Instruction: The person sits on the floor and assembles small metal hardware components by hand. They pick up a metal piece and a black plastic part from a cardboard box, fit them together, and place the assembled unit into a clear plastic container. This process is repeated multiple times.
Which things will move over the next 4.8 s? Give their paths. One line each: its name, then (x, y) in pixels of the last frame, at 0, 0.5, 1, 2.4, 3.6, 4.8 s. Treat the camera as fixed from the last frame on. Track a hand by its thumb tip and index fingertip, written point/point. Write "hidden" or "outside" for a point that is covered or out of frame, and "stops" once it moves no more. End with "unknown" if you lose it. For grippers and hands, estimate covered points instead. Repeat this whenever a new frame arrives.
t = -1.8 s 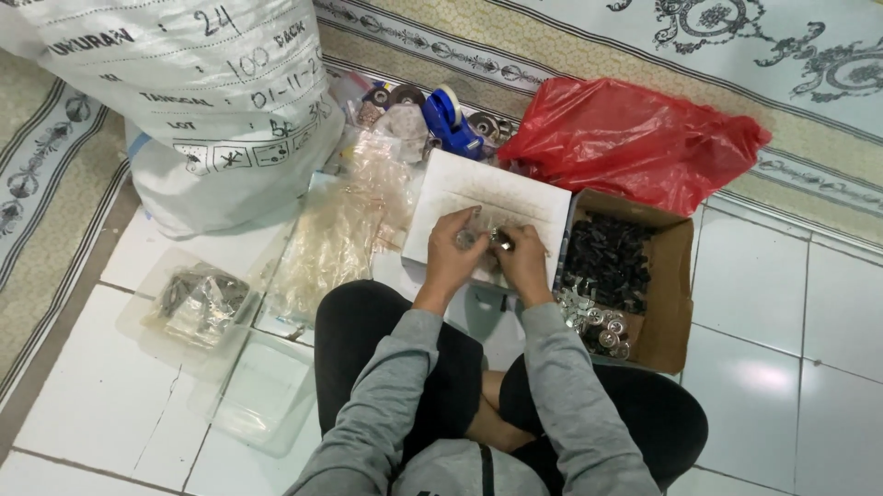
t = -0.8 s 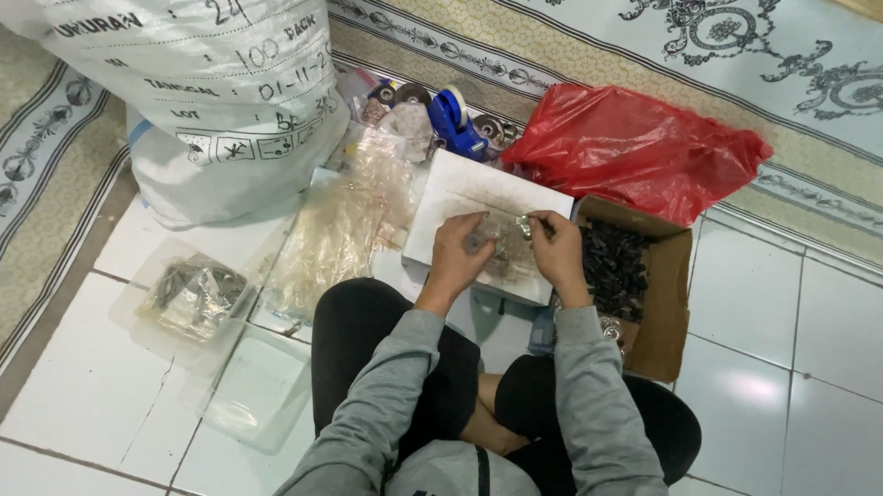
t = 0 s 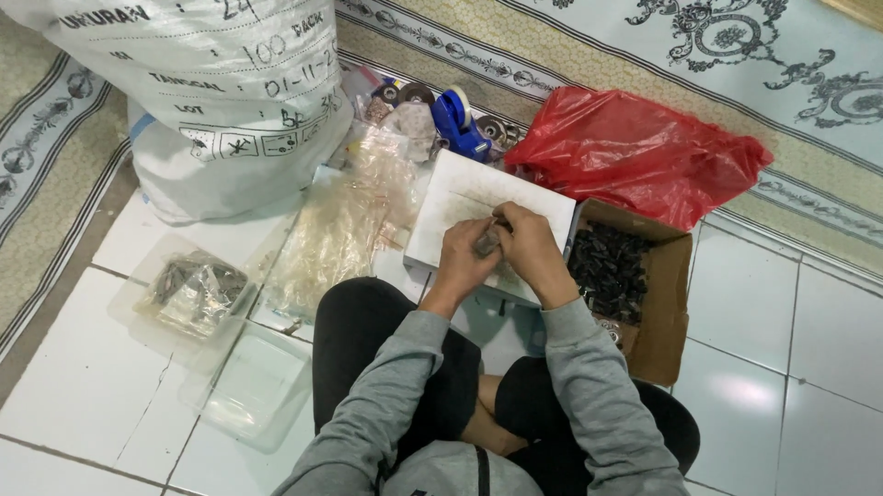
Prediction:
left hand: (502, 247)/(497, 221) (487, 230)/(478, 213) (491, 233)/(478, 214) stops
right hand: (498, 227)/(493, 214) (503, 249)/(512, 225) (495, 237)/(494, 231) (494, 231)/(486, 223) (500, 251)/(503, 238) (505, 243)/(506, 237)

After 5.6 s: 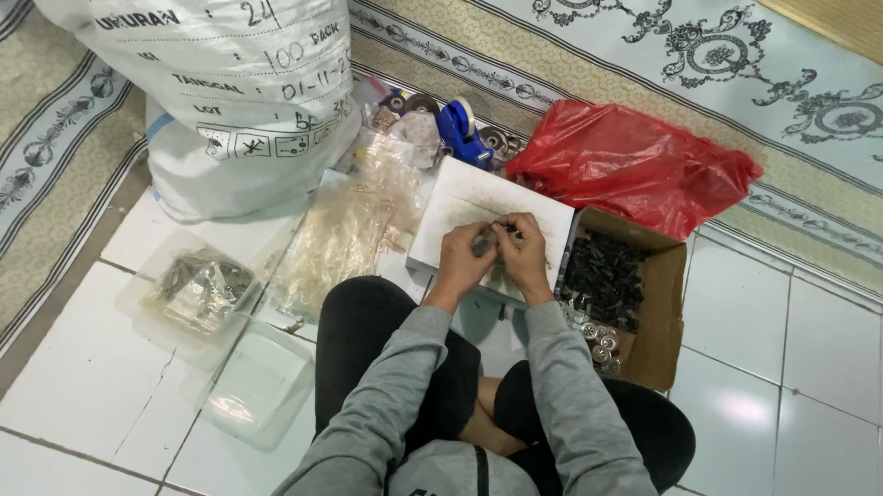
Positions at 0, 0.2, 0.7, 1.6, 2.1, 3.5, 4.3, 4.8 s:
left hand: (497, 243)/(491, 226) (498, 244)/(492, 227) (487, 239)/(492, 227) (469, 234)/(470, 235) (485, 243)/(484, 238) (489, 277)/(494, 241) (489, 282)/(491, 242) (479, 248)/(478, 242)
right hand: (495, 224)/(496, 222) (495, 227)/(498, 223) (513, 245)/(508, 224) (494, 247)/(497, 242) (504, 239)/(513, 223) (498, 289)/(493, 251) (494, 291)/(495, 253) (491, 266)/(506, 260)

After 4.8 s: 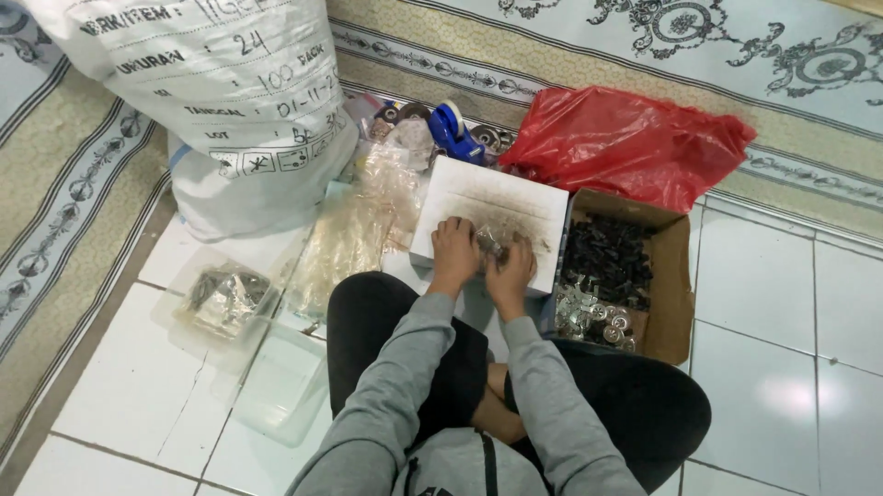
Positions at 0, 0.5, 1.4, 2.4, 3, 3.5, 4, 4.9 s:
small clear plastic bag of metal parts: (490, 241) (499, 252) (271, 340) (280, 346) (292, 324) (320, 333) stops
left hand: (474, 239)/(472, 234) (481, 252)/(478, 242) (260, 391)/(260, 390) (259, 388)/(240, 369) (266, 383)/(250, 363) (322, 328)/(298, 304) (527, 282)/(533, 267) (547, 285)/(551, 277)
right hand: (488, 255)/(501, 248) (509, 258)/(515, 254) (285, 345)/(278, 333) (306, 351)/(295, 336) (287, 365)/(279, 354) (439, 319)/(430, 310) (616, 310)/(621, 303) (568, 323)/(571, 313)

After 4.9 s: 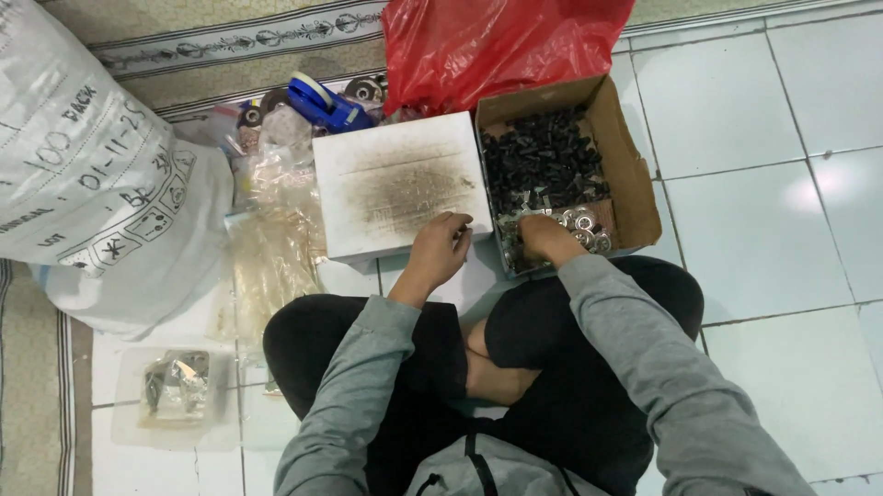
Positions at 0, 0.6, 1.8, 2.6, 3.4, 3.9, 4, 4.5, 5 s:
bunch of silver metal clips: hidden (528, 218) (537, 218) (428, 187) (429, 195) stops
left hand: (468, 232)/(471, 220) (528, 222)/(531, 214) (527, 235)/(525, 236) (412, 186)/(412, 178) (454, 212)/(458, 199) (473, 233)/(479, 225) (476, 236)/(481, 228) (471, 237)/(475, 228) (494, 232)/(498, 219)
right hand: (526, 249)/(528, 237) (535, 236)/(531, 231) (553, 235)/(549, 233) (426, 183)/(422, 173) (557, 224)/(561, 205) (523, 249)/(516, 235) (525, 247)/(519, 236) (527, 250)/(527, 241) (521, 232)/(522, 228)

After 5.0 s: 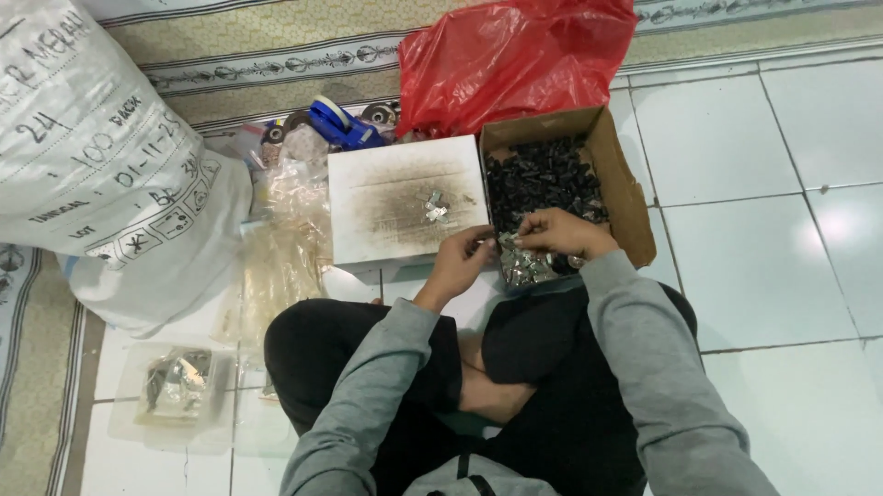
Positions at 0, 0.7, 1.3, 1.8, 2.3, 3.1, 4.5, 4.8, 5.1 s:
small silver metal clip: (508, 241) (417, 201) (423, 199) hidden hidden hidden hidden hidden hidden
small silver metal clip: hidden hidden hidden hidden hidden (525, 228) (404, 200) (412, 196) (412, 196)
left hand: (491, 242)/(495, 231) (411, 206)/(409, 203) (409, 208)/(409, 199) (475, 235)/(480, 230) (478, 234)/(482, 229) (517, 241)/(521, 222) (406, 203)/(403, 194) (476, 210)/(480, 199) (511, 242)/(519, 236)
right hand: (518, 245)/(520, 241) (430, 197)/(425, 188) (461, 206)/(460, 188) (526, 263)/(530, 241) (520, 263)/(511, 249) (535, 240)/(530, 238) (457, 193)/(449, 184) (546, 251)/(553, 238) (518, 273)/(514, 258)

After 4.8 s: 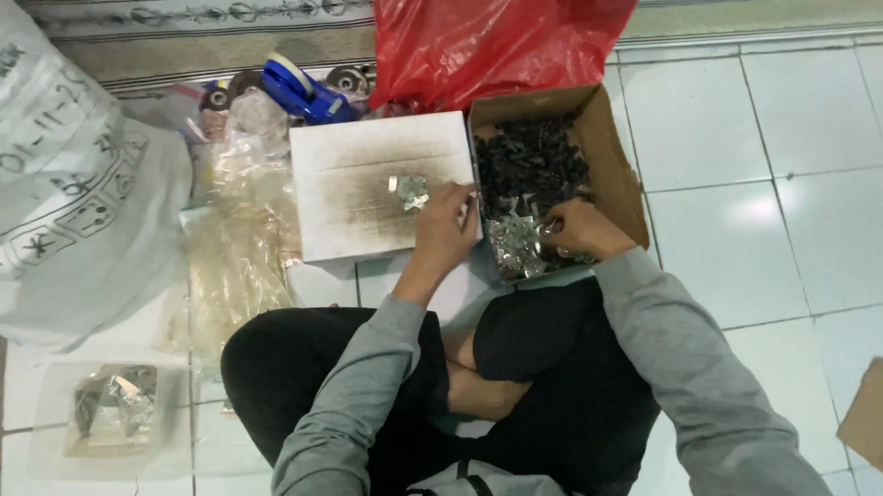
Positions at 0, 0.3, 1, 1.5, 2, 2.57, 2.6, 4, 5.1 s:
bunch of silver metal clips: (411, 192) (411, 192) (411, 192) (411, 192) (414, 191) (410, 189) (410, 189) (433, 205) (392, 198)
small silver metal clip: hidden hidden (511, 217) (417, 182) hidden hidden hidden hidden hidden
left hand: (474, 202)/(478, 189) (509, 236)/(518, 229) (524, 235)/(522, 219) (416, 185)/(416, 179) (388, 196)/(382, 169) (399, 202)/(396, 180) (399, 202)/(395, 179) (435, 252)/(438, 237) (387, 221)/(387, 205)
right hand: (540, 242)/(546, 227) (506, 263)/(501, 247) (514, 225)/(517, 217) (421, 183)/(426, 173) (444, 191)/(432, 165) (427, 200)/(419, 171) (426, 199)/(417, 171) (525, 225)/(527, 217) (420, 185)/(421, 175)

